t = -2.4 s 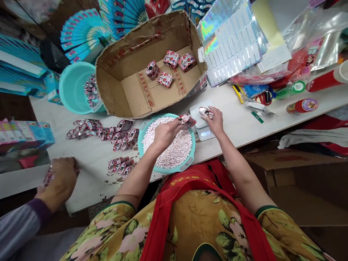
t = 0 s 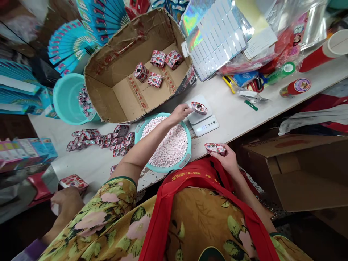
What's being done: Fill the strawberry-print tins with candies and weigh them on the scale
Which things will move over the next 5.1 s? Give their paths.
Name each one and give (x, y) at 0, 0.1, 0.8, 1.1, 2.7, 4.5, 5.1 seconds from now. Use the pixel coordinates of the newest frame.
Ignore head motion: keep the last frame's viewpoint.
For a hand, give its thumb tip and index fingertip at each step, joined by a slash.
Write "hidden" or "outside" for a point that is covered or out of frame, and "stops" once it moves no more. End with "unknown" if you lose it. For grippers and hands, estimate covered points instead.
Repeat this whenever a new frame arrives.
strawberry-print tin: (215, 149) (217, 147) (220, 146) (218, 140) (196, 108) (200, 106) (181, 145)
strawberry-print tin: (199, 108) (199, 108) (200, 109) (198, 107) (136, 160) stops
strawberry-print tin: (154, 80) (154, 80) (154, 80) (154, 80) (154, 80) (232, 118) (231, 117)
left hand: (193, 109)/(190, 112) (198, 108)/(194, 110) (196, 111)/(195, 108) (193, 110)/(193, 110) (124, 160)/(127, 158) (200, 110)/(200, 102) (165, 126)/(174, 131)
right hand: (211, 153)/(215, 146) (212, 151)/(216, 145) (215, 150)/(220, 144) (214, 143)/(220, 137) (206, 125)/(214, 118) (227, 122)/(242, 117) (175, 150)/(182, 141)

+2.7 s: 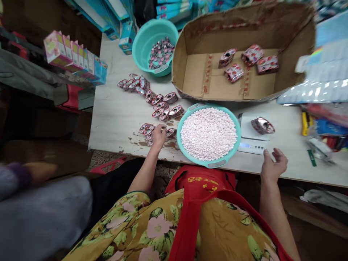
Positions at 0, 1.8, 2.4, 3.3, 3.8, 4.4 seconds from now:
strawberry-print tin: (263, 126) (270, 128) (235, 153) (261, 127) stops
strawberry-print tin: (234, 73) (287, 158) stops
strawberry-print tin: (268, 65) (268, 65) (268, 65) hidden hidden (232, 159)
left hand: (165, 128)/(167, 126) (273, 132)/(276, 124) (233, 127)/(240, 137) unknown
right hand: (264, 150)/(274, 148) (284, 159)/(303, 166) (234, 155)/(238, 149) (264, 128)/(269, 126) (279, 131)/(297, 118) (231, 163)/(236, 155)

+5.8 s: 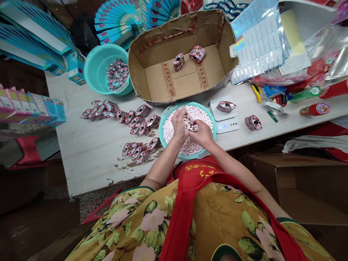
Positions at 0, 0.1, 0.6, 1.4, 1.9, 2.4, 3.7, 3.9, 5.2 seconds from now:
strawberry-print tin: (226, 107) (226, 107) (226, 107) (226, 107) (226, 107) (226, 107) (127, 118) (116, 133) (124, 135)
strawberry-print tin: (192, 126) (193, 127) (195, 126) (219, 138) (238, 141) (249, 143) (236, 125) (233, 114) (227, 109)
left hand: (184, 104)/(185, 114) (183, 102)/(185, 115) (182, 101)/(188, 112) (195, 124)/(195, 123) (197, 116)/(194, 117) (226, 104)/(229, 106) (132, 120)/(132, 124) (122, 134)/(117, 138) (194, 121)/(191, 121)
right hand: (187, 130)/(189, 124) (188, 130)/(189, 123) (189, 130)/(191, 123) (214, 141)/(216, 133) (233, 141)/(237, 137) (246, 141)/(249, 138) (231, 126)/(238, 119) (228, 117)/(233, 110) (250, 136)/(250, 135)

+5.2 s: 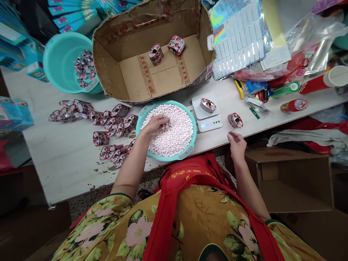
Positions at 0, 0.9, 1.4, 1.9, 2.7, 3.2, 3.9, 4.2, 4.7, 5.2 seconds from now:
strawberry-print tin: (235, 120) (235, 120) (235, 120) (235, 120) (235, 120) (235, 120) (235, 120) (233, 120) (229, 121) (194, 129)
strawberry-print tin: (208, 106) (208, 106) (208, 106) (209, 107) (217, 135) (216, 136) (123, 120) (126, 134) stops
left hand: (169, 121)/(167, 121) (207, 103)/(212, 103) (202, 101)/(203, 101) (206, 106)/(208, 105) (216, 111)/(216, 122) (207, 113)/(208, 122) (123, 126)/(124, 128) (128, 136)/(126, 136) (182, 122)/(176, 118) (171, 113)/(170, 121)
right hand: (228, 135)/(230, 133) (236, 135)/(237, 135) (234, 137)/(236, 136) (235, 137)/(236, 136) (213, 139)/(217, 133) (208, 141)/(213, 132) (205, 127)/(212, 118) (233, 123)/(254, 119) (222, 122)/(231, 117) (184, 132)/(188, 123)

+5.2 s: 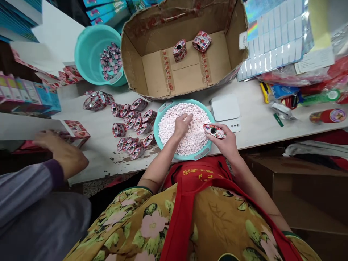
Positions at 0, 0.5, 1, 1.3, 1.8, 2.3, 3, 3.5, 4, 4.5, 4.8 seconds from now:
strawberry-print tin: (214, 131) (193, 130) (193, 128) (195, 129) (203, 135) (204, 132) (191, 130) (194, 128) (198, 123) (231, 109) (231, 105)
strawberry-print tin: (179, 50) (179, 50) (179, 50) (179, 50) (179, 50) (179, 50) (179, 50) (179, 50) (179, 50) (179, 50) (186, 79)
left hand: (193, 113)/(191, 120) (182, 107)/(185, 120) (184, 102)/(188, 110) (187, 110)/(191, 106) (186, 131)/(182, 123) (186, 111)/(182, 118) (177, 107)/(182, 117) (187, 101)/(188, 115) (191, 118)/(190, 116) (183, 91)/(184, 90) unknown
right hand: (207, 134)/(212, 125) (190, 135)/(190, 129) (188, 131)/(190, 126) (187, 131)/(190, 123) (198, 139)/(201, 130) (198, 136)/(202, 127) (187, 134)/(187, 127) (188, 131)/(189, 125) (194, 128)/(196, 119) (226, 110)/(232, 104) (230, 105)/(237, 99)

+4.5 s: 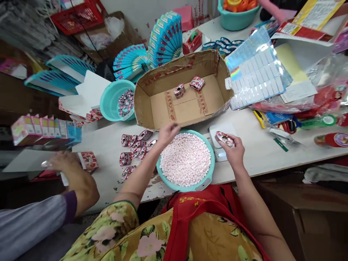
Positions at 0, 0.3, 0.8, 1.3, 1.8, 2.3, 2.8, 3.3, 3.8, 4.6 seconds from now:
strawberry-print tin: (179, 91) (185, 111) (200, 163) (208, 174) (194, 167) (188, 162) (189, 161) (191, 163) (193, 164) (252, 154)
right hand: (219, 142)/(224, 135) (224, 135)/(230, 130) (200, 168)/(204, 155) (203, 178)/(208, 168) (187, 173)/(190, 163) (184, 168)/(184, 158) (184, 166)/(186, 158) (186, 166)/(188, 159) (187, 167)/(189, 159) (245, 154)/(252, 149)

